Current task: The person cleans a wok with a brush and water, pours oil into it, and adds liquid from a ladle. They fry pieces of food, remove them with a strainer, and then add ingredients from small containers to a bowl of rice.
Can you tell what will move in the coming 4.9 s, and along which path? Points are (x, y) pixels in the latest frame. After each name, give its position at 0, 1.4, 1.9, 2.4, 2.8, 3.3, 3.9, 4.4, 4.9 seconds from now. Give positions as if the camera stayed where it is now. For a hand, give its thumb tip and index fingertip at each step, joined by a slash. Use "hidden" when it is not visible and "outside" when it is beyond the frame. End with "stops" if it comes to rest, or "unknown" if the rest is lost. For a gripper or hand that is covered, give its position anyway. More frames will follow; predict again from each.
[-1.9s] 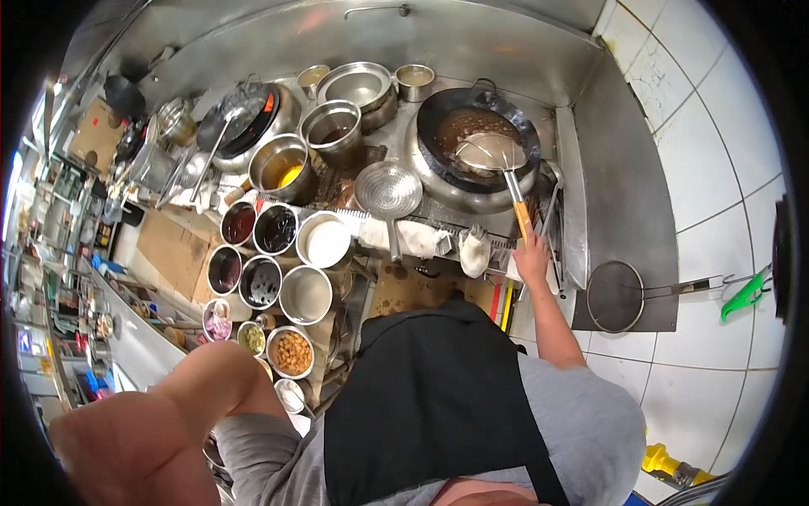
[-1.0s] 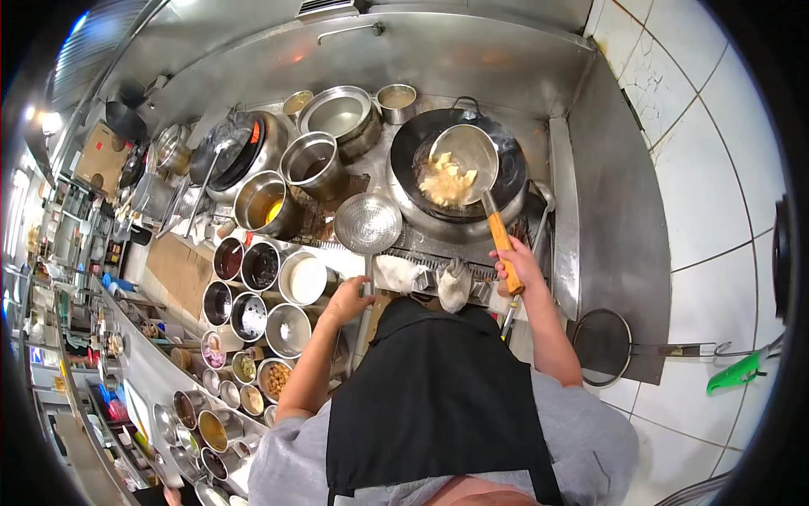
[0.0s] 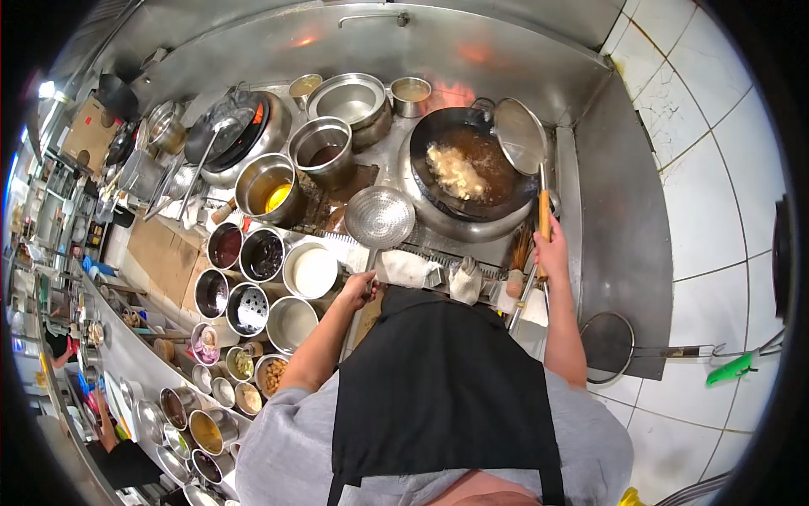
wire mesh strainer with wooden handle: (525, 147) (495, 161) (517, 155) (503, 141) (501, 152) (506, 169) (485, 148) (506, 145) (478, 181)
left hand: (373, 271)/(375, 277) (472, 228)/(473, 223) (471, 235)/(474, 225) (461, 254)/(465, 223) (423, 263)/(420, 249) (407, 269)/(403, 256) (413, 274)/(409, 260) (410, 282)/(405, 269) (414, 309)/(405, 296)
right hand: (536, 235)/(548, 213) (523, 265)/(530, 237) (540, 250)/(549, 226) (528, 245)/(538, 218) (524, 250)/(533, 224) (522, 245)/(528, 227) (509, 240)/(519, 217) (516, 231)/(525, 209) (497, 262)/(494, 234)

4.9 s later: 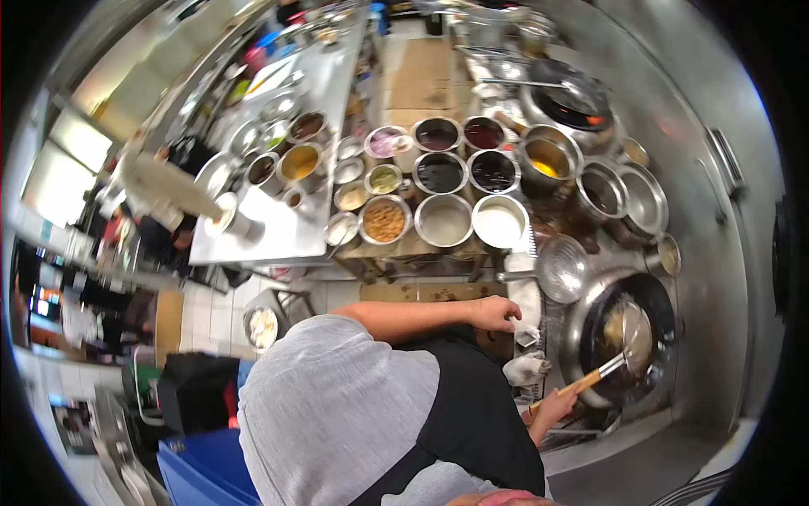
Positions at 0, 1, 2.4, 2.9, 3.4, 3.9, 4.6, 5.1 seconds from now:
wire mesh strainer with wooden handle: (631, 345) (545, 336) hidden hidden hidden hidden hidden hidden
steel bowl of rice with orange topping: hidden hidden hidden (234, 225) (295, 239) (307, 225) stops
small metal spoon: hidden hidden hidden (330, 243) hidden hidden (349, 149) (352, 150)
left hand: (511, 330)/(518, 317) (233, 222)/(232, 222) (226, 242)/(224, 243) (231, 258)/(229, 257) (283, 258)/(279, 258) (296, 243)/(292, 243) (291, 260)/(291, 259) (293, 250)/(292, 249)
right hand: (558, 391)/(582, 380) (397, 275)/(402, 274) (287, 200)/(292, 199) (336, 236)/(328, 237) (339, 235)/(336, 233) (360, 195)/(360, 196) (355, 142)/(357, 143) (358, 143)/(358, 145)

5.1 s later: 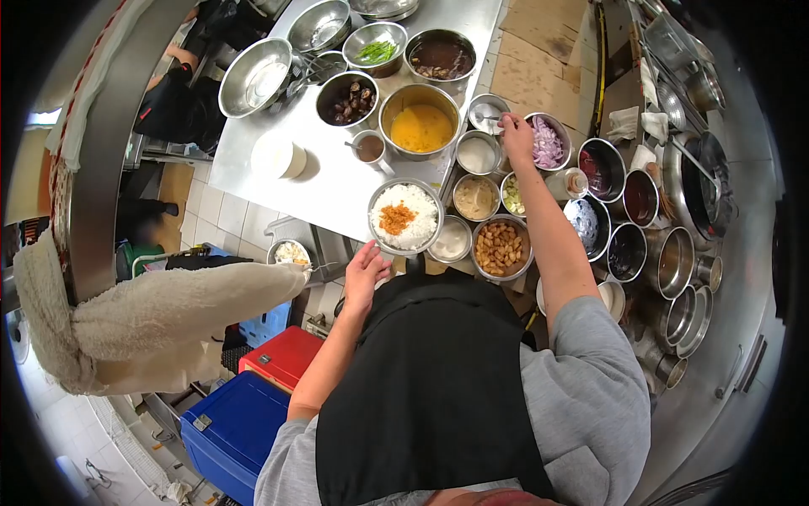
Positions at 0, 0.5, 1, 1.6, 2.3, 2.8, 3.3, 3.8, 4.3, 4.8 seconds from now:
small metal spoon: (492, 119) (492, 119) (495, 119) (503, 117) (473, 170) (478, 155) (481, 158) (488, 159) (486, 193) (487, 198)
right hand: (506, 117)/(503, 115) (507, 116)/(502, 115) (512, 118)/(506, 116) (531, 121)/(524, 120) (503, 172)/(494, 170) (494, 156)/(490, 153) (499, 154)/(493, 153) (526, 162)/(516, 159) (511, 188)/(504, 187) (506, 199)/(500, 198)

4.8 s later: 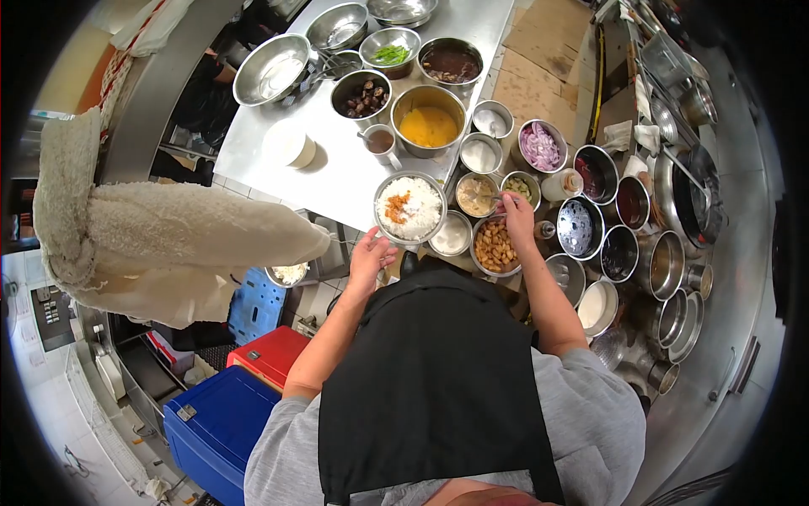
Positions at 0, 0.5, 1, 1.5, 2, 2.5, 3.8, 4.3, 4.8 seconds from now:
small metal spoon: (488, 195) (491, 199) (492, 201) (496, 192) (495, 203) (501, 207) (622, 389) (556, 282) hidden
left hand: (385, 240)/(378, 229) (385, 240)/(378, 229) (385, 240)/(378, 229) (384, 240)/(377, 229) (383, 239)/(377, 228) (380, 238)/(374, 227) (454, 260)/(454, 261) (419, 246)/(421, 246) (379, 235)/(382, 227)
right hand: (506, 196)/(500, 195) (510, 196)/(504, 196) (514, 197)/(507, 196) (522, 190)/(514, 190) (513, 197)/(509, 198) (518, 200)/(513, 200) (623, 419)/(624, 411) (572, 309)/(570, 300) (417, 190)/(419, 185)

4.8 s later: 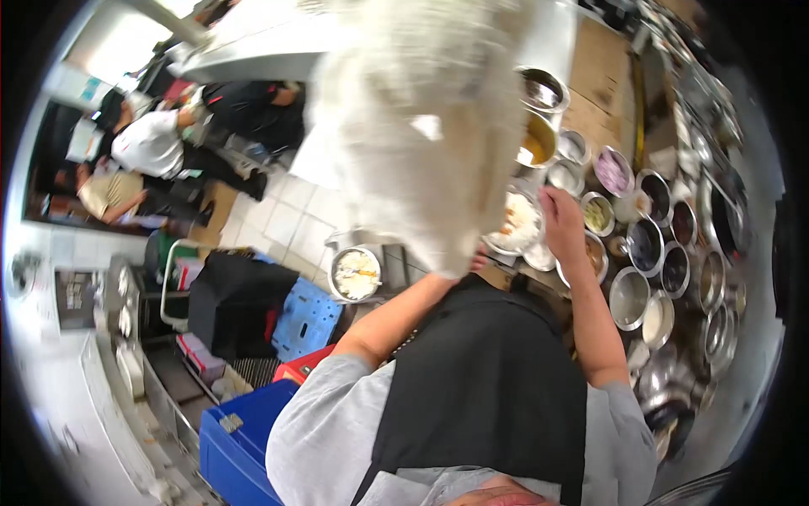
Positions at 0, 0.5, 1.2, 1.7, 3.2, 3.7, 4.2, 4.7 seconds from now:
wire mesh strainer with wooden handle: (651, 453) (651, 453) (651, 453) (651, 477) (678, 456) (654, 495) (666, 461) (684, 450)
perforated steel skimmer: (659, 371) (659, 371) (659, 371) (659, 371) (655, 370) (661, 376) (667, 390) (667, 389)
left hand: (479, 246)/(479, 240) (496, 243)/(498, 245) (535, 286)/(536, 286) (594, 384)/(593, 381) (635, 369)/(630, 368) (641, 378)/(639, 374) (645, 399)/(645, 394) (645, 408)/(643, 404)
right hand: (545, 197)/(545, 193) (569, 229)/(570, 222) (621, 317)/(619, 316) (610, 465)/(621, 472) (606, 479)/(619, 484) (601, 498)/outside (614, 486)/(620, 484) (609, 490)/(624, 491)

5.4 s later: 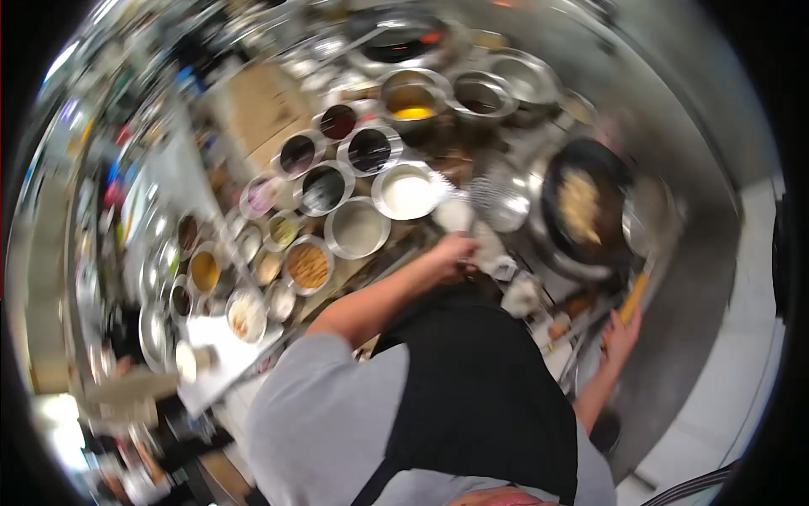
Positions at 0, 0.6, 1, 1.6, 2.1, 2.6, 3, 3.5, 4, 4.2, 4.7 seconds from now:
wire mesh strainer with wooden handle: (648, 228) (626, 202) (631, 191) (618, 199) (603, 180) (647, 218) (618, 226) (596, 199) (555, 171) (542, 163) (532, 103)
perforated steel skimmer: (499, 197) (520, 196) (524, 199) (509, 195) (509, 196) (525, 194) (521, 193) (525, 199) (510, 183) (504, 179) (488, 194)
left hand: (479, 244)/(473, 242) (486, 240)/(480, 238) (493, 238)/(489, 239) (496, 239)/(493, 242) (496, 239)/(494, 242) (498, 235)/(494, 237) (499, 231)/(495, 234) (517, 236)/(512, 238) (500, 231)/(497, 232) (489, 232)/(486, 232) (477, 243)/(474, 254)
right hand: (614, 313)/(634, 301) (592, 306)/(611, 288) (596, 289)/(615, 275) (606, 277)/(615, 263) (593, 311)/(613, 287) (614, 310)/(633, 297) (598, 307)/(607, 293) (584, 296)/(590, 279) (558, 308)/(573, 282) (540, 306)/(561, 275) (543, 226)/(561, 201)

